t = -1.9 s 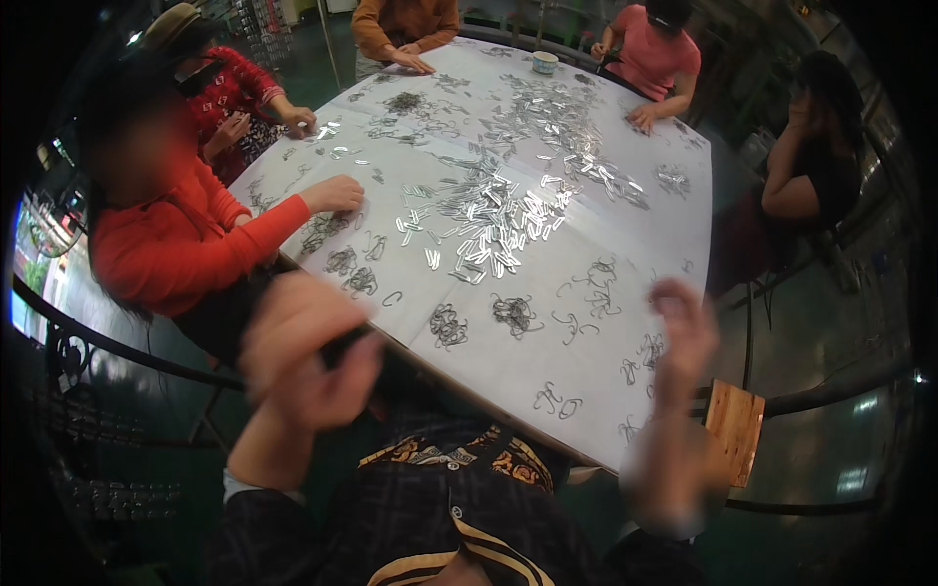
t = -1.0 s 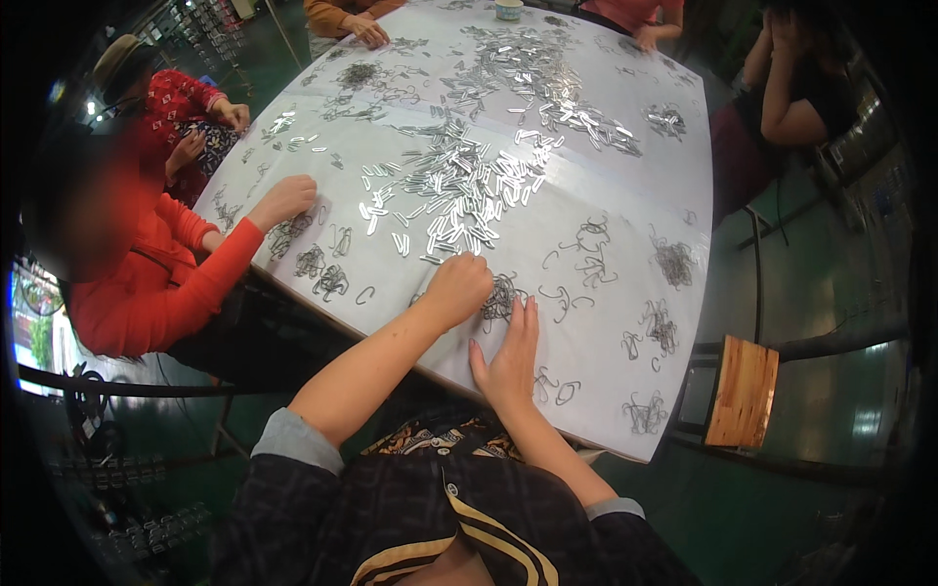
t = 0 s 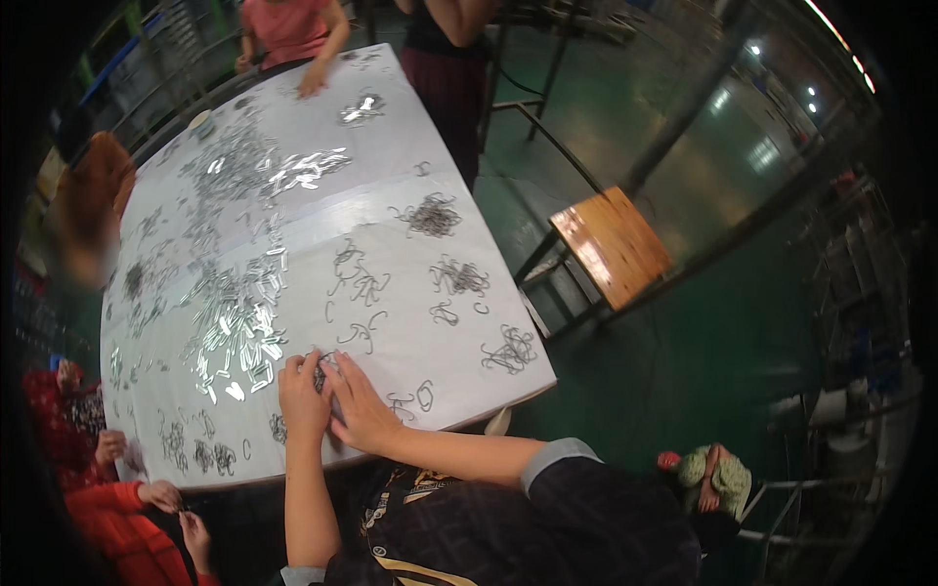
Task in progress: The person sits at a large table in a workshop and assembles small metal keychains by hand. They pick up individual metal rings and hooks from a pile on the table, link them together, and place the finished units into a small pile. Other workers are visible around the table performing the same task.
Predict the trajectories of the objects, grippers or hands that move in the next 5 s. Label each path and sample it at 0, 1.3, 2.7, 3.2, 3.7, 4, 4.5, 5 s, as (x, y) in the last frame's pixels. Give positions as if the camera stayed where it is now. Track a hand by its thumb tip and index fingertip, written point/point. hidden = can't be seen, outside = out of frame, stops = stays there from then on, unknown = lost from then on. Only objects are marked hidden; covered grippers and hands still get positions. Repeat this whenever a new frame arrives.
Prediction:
metal hook and link chain: hidden hidden hidden hidden hidden hidden (302, 382) (296, 430)
left hand: (328, 379)/(317, 353) (288, 351)/(289, 339) (329, 370)/(323, 366) (351, 358)/(346, 357) (301, 404)/(300, 400) (310, 387)/(309, 382) (303, 386)/(303, 385) (297, 431)/(297, 432)
right hand: (336, 414)/(333, 359) (346, 404)/(345, 350) (349, 403)/(350, 349) (355, 394)/(360, 338) (353, 400)/(353, 344) (353, 401)/(352, 345) unknown

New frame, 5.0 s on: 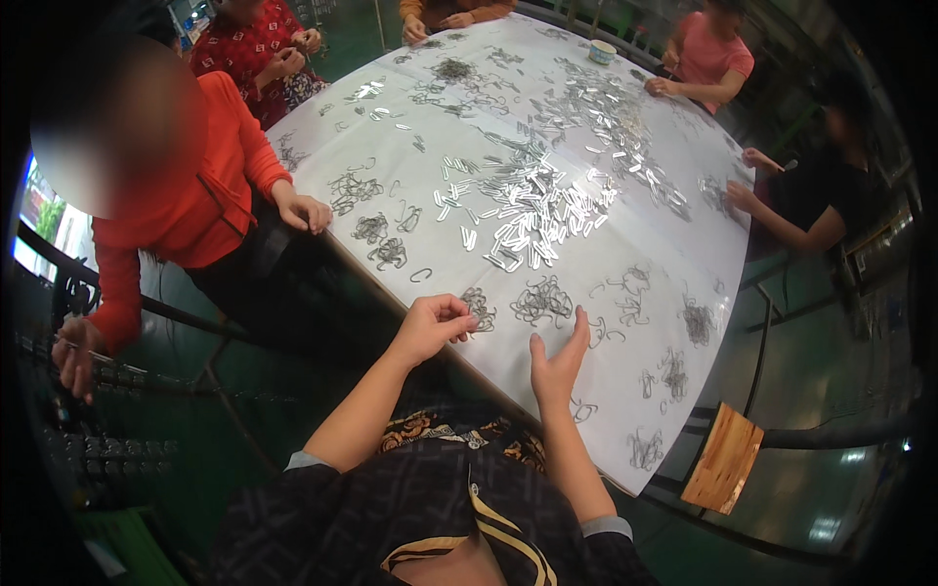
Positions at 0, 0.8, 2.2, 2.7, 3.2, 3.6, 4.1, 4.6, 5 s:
metal hook and link chain: (473, 321) (465, 331) (464, 333) (503, 332) (624, 318) (635, 330) (547, 330) (525, 340) (486, 329)
flat silver metal strip: hidden hidden (499, 266) (510, 317) hidden hidden hidden hidden hidden
left hand: (475, 322)/(471, 321) (467, 333)/(463, 333) (455, 336)/(454, 327) (500, 339)/(486, 334) (515, 307)/(515, 303) (521, 310)/(518, 307) (539, 321)/(538, 319) (525, 319)/(525, 317) (474, 331)/(474, 330)
right hand: (536, 337)/(577, 309) (507, 279)/(513, 280) (498, 264)/(506, 261) (509, 317)/(513, 319) (624, 317)/(626, 317) (632, 331)/(633, 333) (548, 332)/(553, 332) (526, 341)/(531, 340) (551, 273)/(555, 268)

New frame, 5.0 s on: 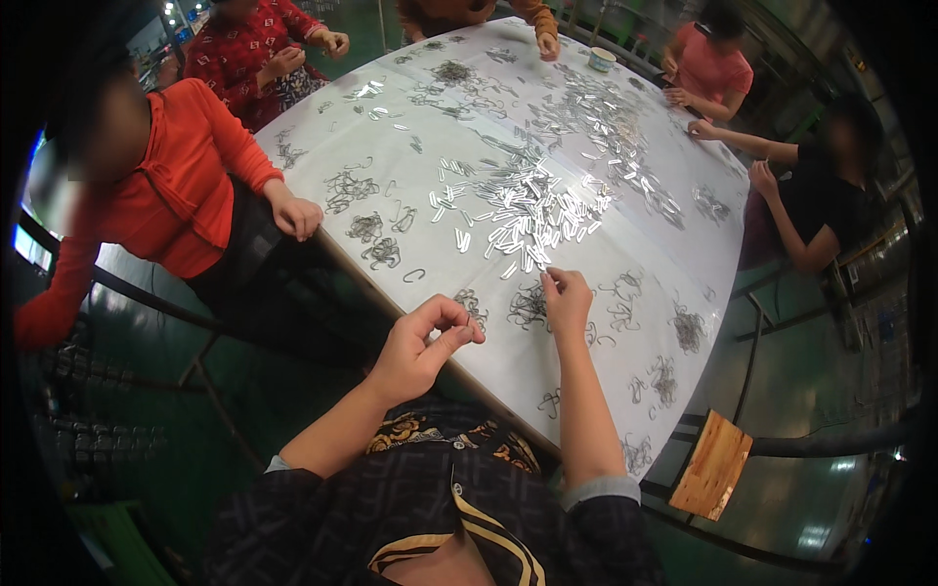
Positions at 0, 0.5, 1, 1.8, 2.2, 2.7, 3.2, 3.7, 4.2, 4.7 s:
metal hook and link chain: (478, 330) (467, 375) (461, 369) (460, 380) (459, 379) (454, 380) (455, 379) stops
curved wire hook: hidden hidden hidden hidden hidden hidden hidden (478, 340) (460, 356) (457, 367)
left hand: (466, 332)/(466, 330) (459, 378)/(461, 377) (457, 374)/(454, 371) (449, 386)/(452, 373) (520, 327)/(533, 317) (517, 309)/(519, 307) (526, 293)/(527, 293) (471, 337)/(470, 336) (456, 362)/(457, 355) (454, 374)/(453, 370)
right hand: (544, 276)/(548, 271) (531, 259)/(534, 263) (485, 336)/(481, 335) (469, 384)/(467, 379) (464, 388)/(465, 381) (460, 389)/(461, 382) (462, 388)/(463, 382) (465, 386)/(466, 379) stops

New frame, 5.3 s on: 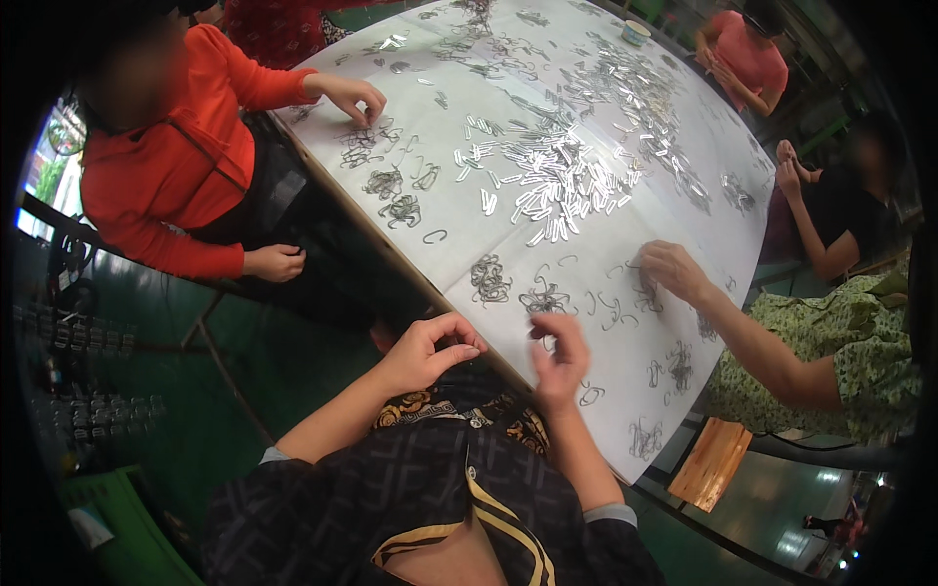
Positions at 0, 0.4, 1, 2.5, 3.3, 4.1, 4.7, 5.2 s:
metal hook and link chain: (481, 346) (476, 348) (472, 348) (487, 321) (466, 353) (465, 363) (478, 361) (477, 349)
left hand: (473, 349)/(470, 347) (466, 353)/(467, 349) (464, 353)/(463, 350) (482, 343)/(478, 335) (456, 361)/(459, 349) (529, 271)/(528, 270) (489, 299)/(488, 298) (469, 344)/(470, 338)
right hand: (530, 350)/(534, 326) (801, 574)/(800, 568) unknown

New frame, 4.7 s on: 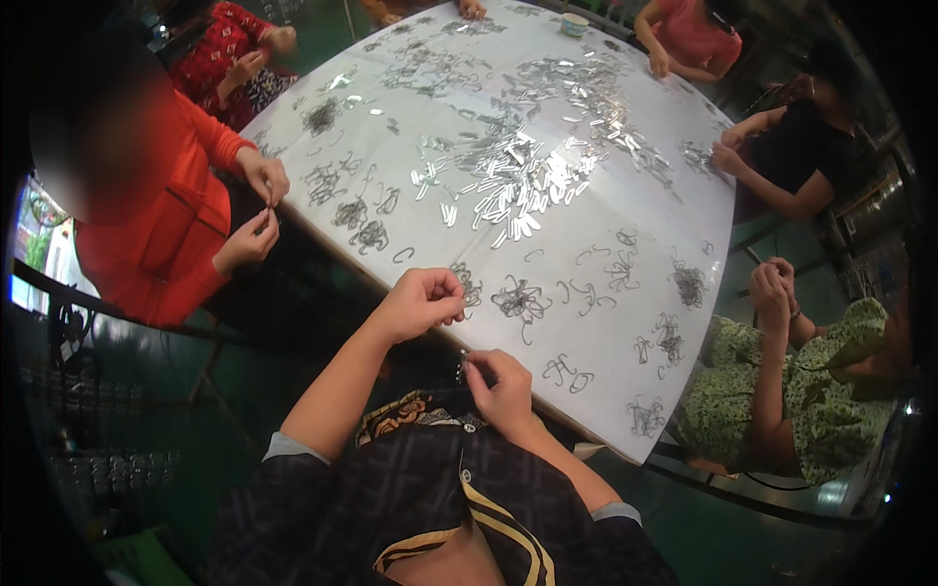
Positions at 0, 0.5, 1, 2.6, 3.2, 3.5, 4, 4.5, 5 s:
metal hook and link chain: (463, 362) (459, 350) (456, 354) (465, 342) (464, 346) (466, 350) (468, 357) (467, 354) (464, 349)
curved wire hook: hidden hidden hidden hidden hidden hidden hidden (498, 258) (462, 334)
left hand: (463, 301)/(462, 301) (450, 346)/(450, 340) (446, 360)/(450, 354) (460, 354)/(456, 344) (456, 362)/(457, 352) (476, 294)/(479, 291) (513, 285)/(511, 284) (488, 269)/(484, 264) (458, 348)/(452, 345)
right hand: (467, 364)/(470, 359) (465, 361)/(468, 355) (508, 255)/(516, 254) (470, 332)/(464, 314) (469, 349)/(466, 338) (469, 354)/(466, 341) (473, 363)/(470, 347) (470, 361)/(468, 341) (469, 357)/(483, 321)

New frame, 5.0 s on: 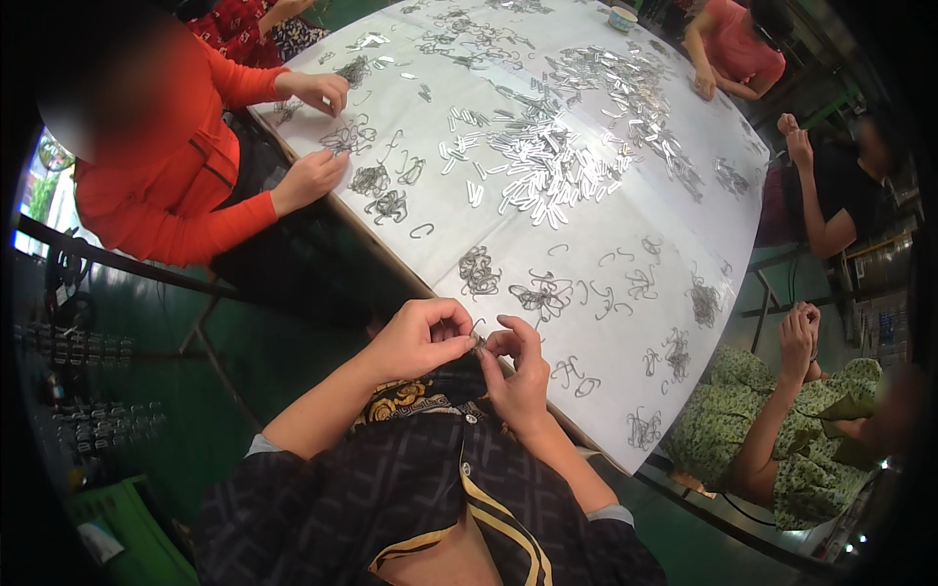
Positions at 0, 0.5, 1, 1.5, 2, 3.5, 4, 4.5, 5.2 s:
metal hook and link chain: (478, 343) (474, 336) (467, 349) (476, 342) (484, 347) (479, 365) (483, 346) (485, 344) (483, 359)
flat silver metal strip: hidden hidden (554, 222) (528, 276) (489, 330) hidden hidden hidden hidden
left hand: (471, 341)/(466, 337) (469, 343)/(464, 338) (463, 355)/(459, 348) (474, 350)/(469, 345) (477, 355)/(470, 348) (534, 248)/(532, 246) (472, 337)/(469, 336) (481, 344)/(481, 336) (474, 362)/(478, 356)
right hand: (480, 350)/(501, 317) (502, 329)/(515, 309) (552, 222)/(558, 222) (529, 280)/(528, 279) (491, 335)/(492, 325) (484, 374)/(486, 367) (488, 353)/(492, 346) (487, 356)/(492, 351) outside

